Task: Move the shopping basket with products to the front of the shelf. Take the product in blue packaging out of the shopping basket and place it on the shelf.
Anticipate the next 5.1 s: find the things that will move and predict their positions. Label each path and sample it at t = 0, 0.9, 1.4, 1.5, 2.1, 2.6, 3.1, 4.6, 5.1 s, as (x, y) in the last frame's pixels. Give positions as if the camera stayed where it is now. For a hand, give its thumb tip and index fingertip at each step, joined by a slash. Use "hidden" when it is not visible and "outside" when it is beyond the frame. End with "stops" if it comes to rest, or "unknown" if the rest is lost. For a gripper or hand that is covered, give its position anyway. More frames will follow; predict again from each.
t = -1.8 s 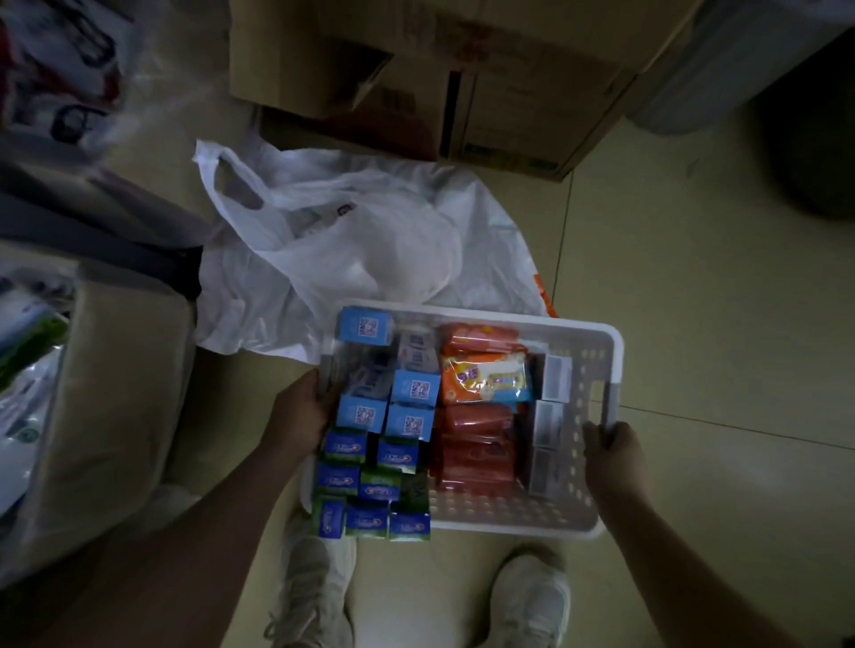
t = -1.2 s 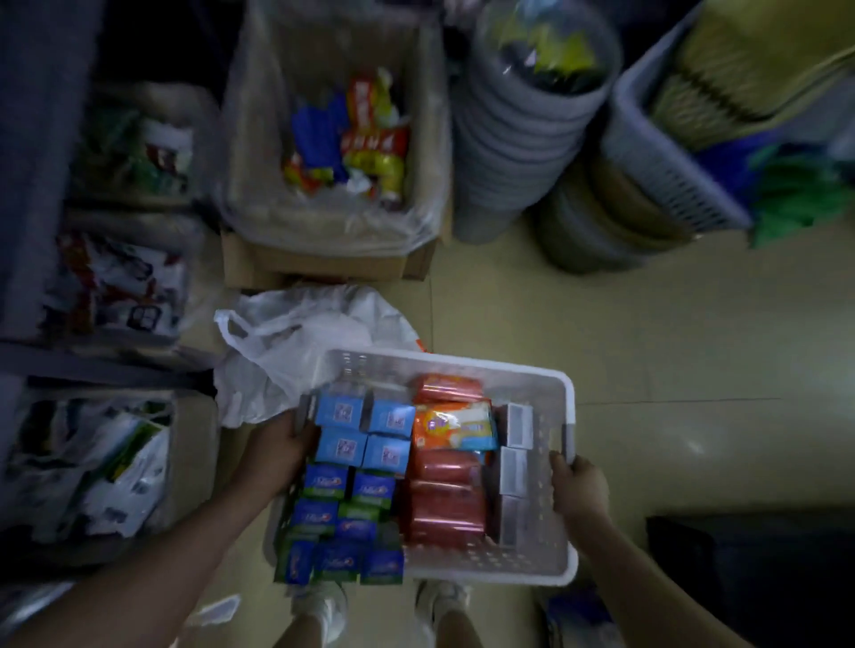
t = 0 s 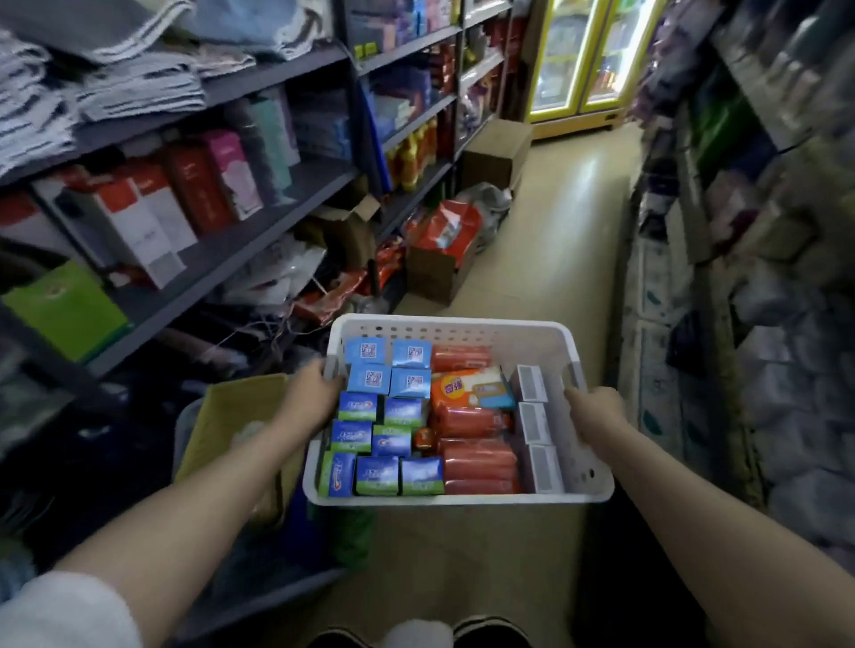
white plastic shopping basket: (457, 412) (544, 185) (557, 132) (561, 129) (562, 97) (541, 92) (517, 106) (509, 113) (509, 113)
pair of light blue toothpaste boxes: (412, 369) (412, 369) (412, 369) (412, 369) (412, 369) (412, 369) (412, 369) (500, 105) (501, 106)
light blue toothpaste box: (366, 351) (366, 351) (366, 351) (366, 351) (366, 351) (366, 351) (366, 351) (492, 101) (494, 106)
light blue toothpaste box: (369, 379) (369, 379) (369, 379) (369, 379) (369, 379) (369, 379) (369, 379) (497, 102) (500, 107)
left hand: (348, 370)/(346, 382) (497, 159)/(494, 165) (520, 110)/(516, 117) (524, 110)/(522, 114) (530, 86)/(527, 90) (514, 88)/(511, 93) (504, 108)/(503, 112) (501, 100)/(486, 100) (505, 107)/(493, 106)
right hand: (568, 390)/(567, 407) (604, 182)/(602, 189) (605, 132)/(603, 139) (605, 125)/(604, 132) (596, 90)/(594, 93) (562, 83)/(565, 82) (524, 97)/(526, 94) (500, 102)/(494, 104) (505, 105)/(499, 104)

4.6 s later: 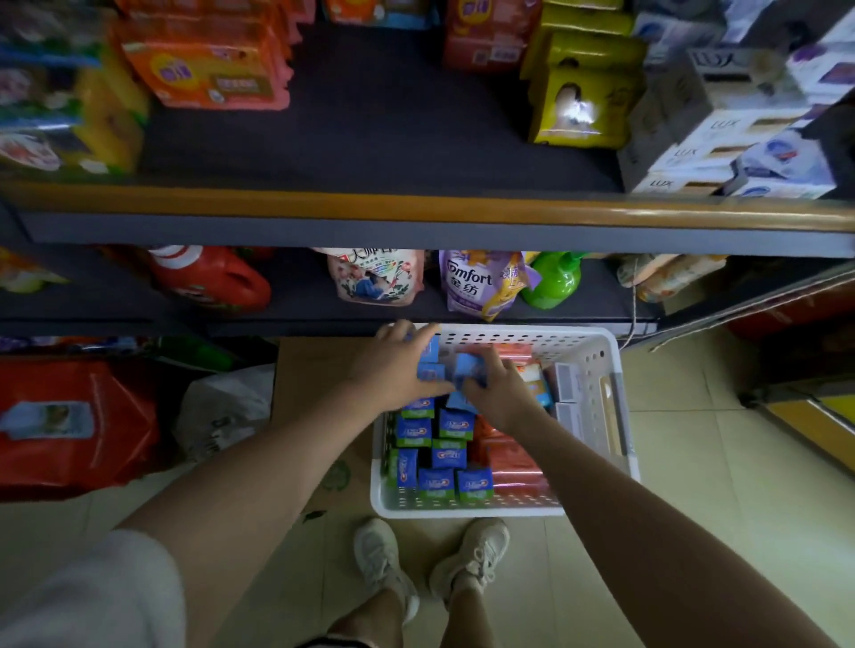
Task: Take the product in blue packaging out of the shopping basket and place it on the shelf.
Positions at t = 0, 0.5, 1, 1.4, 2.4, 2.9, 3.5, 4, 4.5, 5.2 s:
pair of light blue toothpaste boxes: (464, 381) (454, 389) (468, 382) (491, 396) (55, 587) hidden hidden outside outside outside
light blue toothpaste box: (427, 349) (418, 370) (440, 371) (477, 392) hidden hidden hidden hidden hidden hidden
light blue toothpaste box: (430, 373) (419, 394) (424, 392) (430, 401) outside hidden hidden hidden outside outside
left hand: (448, 383)/(435, 319) (424, 413)/(417, 361) (422, 374)/(407, 352) (422, 381)/(408, 360) outside unknown
right hand: (463, 378)/(471, 351) (458, 407)/(482, 373) (474, 380)/(487, 356) (504, 413)/(510, 378) (117, 551)/(129, 437) unknown

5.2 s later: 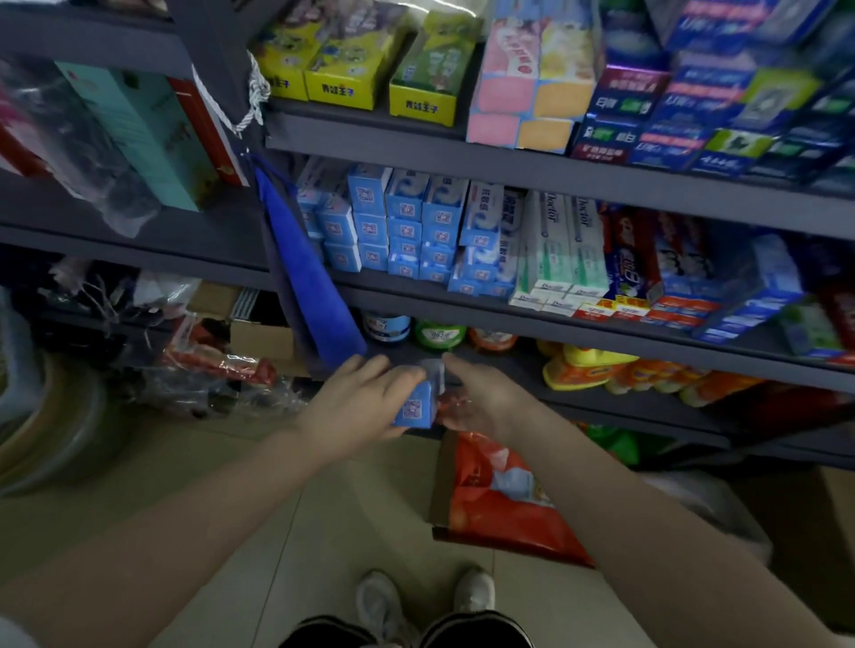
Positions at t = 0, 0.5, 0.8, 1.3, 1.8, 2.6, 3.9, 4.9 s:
light blue toothpaste box: (419, 394) (545, 332) (519, 250) (512, 254) stops
light blue toothpaste box: (412, 417) (413, 374) (407, 367) (392, 374) (433, 380) (523, 275) (516, 208) (516, 222)
left hand: (393, 441)/(411, 375) (396, 397)/(396, 362) (394, 358)/(376, 353) (394, 352)/(377, 351) (449, 424)/(455, 381) (450, 281)/(447, 252) (460, 276)/(460, 256) (466, 269)/(445, 267)
right hand: (435, 358)/(428, 379) (545, 341)/(559, 326) (518, 259)/(533, 246) (496, 267)/(506, 253) (422, 350)/(408, 366) (532, 253)/(544, 239) (483, 258)/(481, 216) (508, 277)/(509, 229)

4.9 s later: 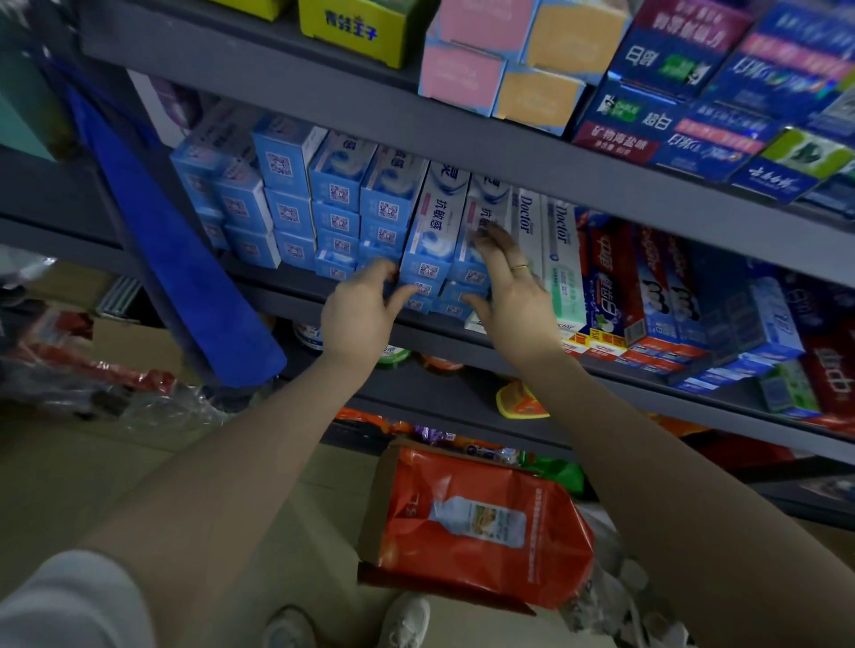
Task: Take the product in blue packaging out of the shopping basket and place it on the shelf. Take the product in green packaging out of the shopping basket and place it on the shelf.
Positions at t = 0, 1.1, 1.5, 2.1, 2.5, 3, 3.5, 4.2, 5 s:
light blue toothpaste box: (484, 227) (485, 206) (486, 205) (484, 213) (483, 226) stops
left hand: (416, 281)/(390, 275) (404, 293)/(390, 274) (405, 285)/(392, 277) (408, 281)/(389, 277) (420, 368)/(418, 342) (666, 611)/(663, 569) outside outside outside
right hand: (468, 295)/(474, 236) (437, 279)/(447, 238) (442, 274)/(453, 232) (464, 288)/(468, 244) (501, 364)/(512, 335) outside outside outside outside

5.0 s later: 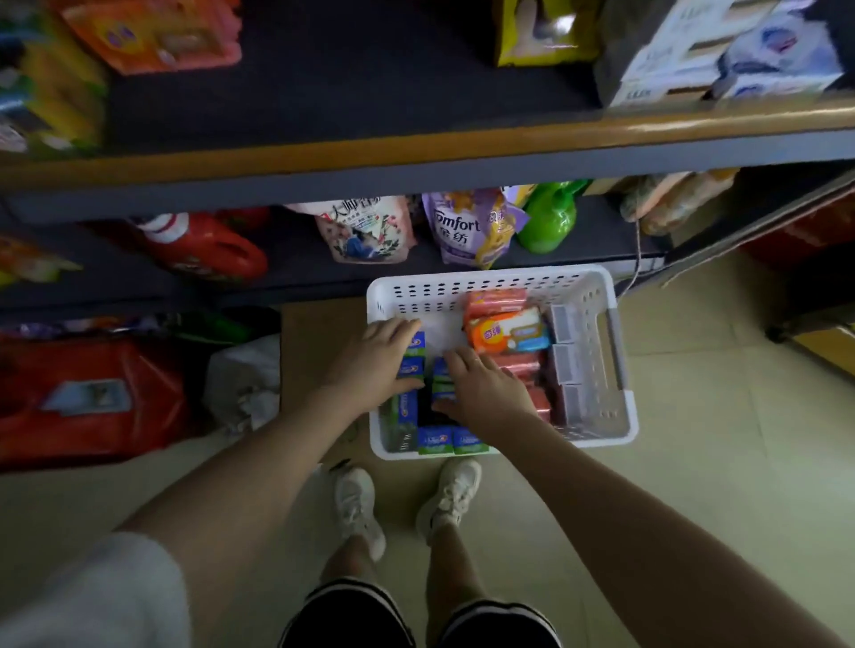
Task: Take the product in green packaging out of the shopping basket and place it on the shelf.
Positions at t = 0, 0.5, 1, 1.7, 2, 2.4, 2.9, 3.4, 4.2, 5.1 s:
green and blue Crest toothpaste box: (445, 370) (444, 351) (461, 379) (385, 312) (134, 385) outside outside outside outside outside
green and blue Crest toothpaste box: (413, 343) (399, 336) (379, 364) (194, 433) outside outside outside outside outside outside
green and blue Crest toothpaste box: (410, 366) (400, 362) (381, 398) (209, 473) outside outside outside outside outside outside
left hand: (422, 376)/(419, 310) (403, 380)/(403, 313) (391, 410)/(392, 325) (230, 498)/(195, 406) outside outside outside outside outside outside
right hand: (431, 400)/(444, 345) (446, 388)/(452, 333) (433, 404)/(457, 359) (430, 373)/(438, 306) (133, 468)/(155, 386) outside outside outside outside outside

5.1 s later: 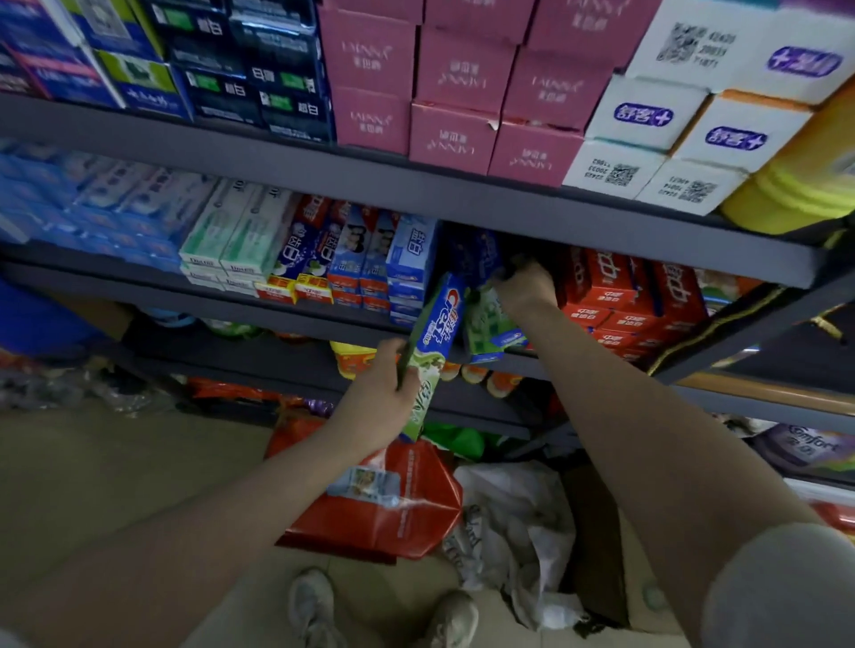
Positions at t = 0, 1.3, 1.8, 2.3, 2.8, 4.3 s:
green and blue Crest toothpaste box: (486, 307) (528, 324) (485, 308) (485, 294) (486, 289) hidden
green and blue Crest toothpaste box: (430, 354) (457, 310) (443, 296) (455, 290) (456, 281) hidden
left hand: (419, 363)/(414, 339) (459, 330)/(454, 339) (443, 304)/(434, 323) (444, 347)/(429, 320) (434, 326)/(422, 339) outside
right hand: (499, 274)/(511, 267) (557, 344)/(552, 333) (484, 345)/(494, 329) (512, 367)/(497, 338) (497, 345)/(499, 322) outside

